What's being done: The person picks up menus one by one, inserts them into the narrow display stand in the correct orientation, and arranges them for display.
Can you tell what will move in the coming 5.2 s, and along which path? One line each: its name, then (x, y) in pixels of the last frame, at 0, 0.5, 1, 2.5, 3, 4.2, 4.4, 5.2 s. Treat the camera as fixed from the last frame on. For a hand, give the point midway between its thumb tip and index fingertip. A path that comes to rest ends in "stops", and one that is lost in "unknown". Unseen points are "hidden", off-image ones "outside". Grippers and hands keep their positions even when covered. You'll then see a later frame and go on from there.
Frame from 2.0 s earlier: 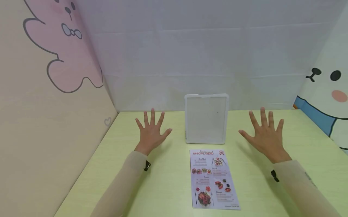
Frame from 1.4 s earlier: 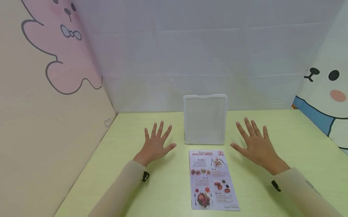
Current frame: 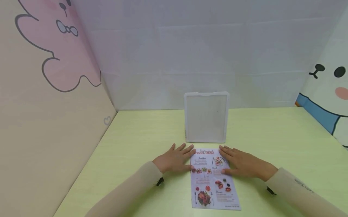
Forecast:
printed restaurant menu sheet: (212, 177) (212, 177) (212, 176) (211, 173) (210, 168) (211, 150) (211, 146) (209, 133)
left hand: (195, 159) (194, 159) (195, 157) (194, 151) (194, 148) (196, 131) (196, 127) (194, 115)
right hand: (220, 161) (219, 161) (218, 160) (216, 162) (216, 156) (219, 138) (219, 135) (219, 129)

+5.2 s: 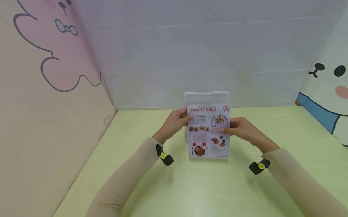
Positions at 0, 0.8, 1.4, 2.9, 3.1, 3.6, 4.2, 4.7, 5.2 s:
printed restaurant menu sheet: (209, 133) (210, 122) (209, 116) (209, 100) (210, 96) (209, 86) (209, 82) (209, 73) (208, 68)
left hand: (194, 114) (193, 110) (192, 106) (191, 94) (191, 91) (192, 91) (191, 89) (190, 81) (188, 75)
right hand: (219, 129) (219, 119) (219, 116) (220, 104) (221, 99) (220, 89) (222, 87) (222, 79) (223, 71)

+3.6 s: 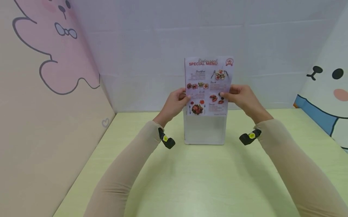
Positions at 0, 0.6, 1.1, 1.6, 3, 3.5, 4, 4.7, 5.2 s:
printed restaurant menu sheet: (208, 89) (208, 84) (208, 76) (207, 70) (206, 70) (206, 70) (206, 71) (204, 68) (204, 72)
left hand: (191, 93) (190, 91) (189, 83) (187, 78) (185, 76) (186, 76) (187, 77) (185, 79) (187, 83)
right hand: (219, 92) (221, 90) (221, 81) (222, 74) (220, 73) (221, 73) (221, 73) (219, 72) (219, 76)

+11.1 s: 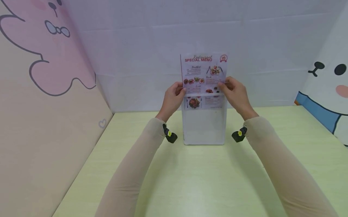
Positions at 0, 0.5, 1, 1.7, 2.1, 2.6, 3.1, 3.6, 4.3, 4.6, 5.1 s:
printed restaurant menu sheet: (204, 83) (204, 85) (204, 84) (204, 86) (204, 87) (204, 90) stops

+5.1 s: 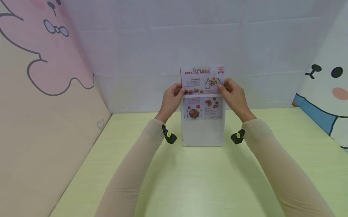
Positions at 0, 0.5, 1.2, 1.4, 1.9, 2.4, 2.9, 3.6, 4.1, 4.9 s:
printed restaurant menu sheet: (203, 93) (203, 95) (203, 96) (203, 97) (203, 97) (203, 98) (203, 99) stops

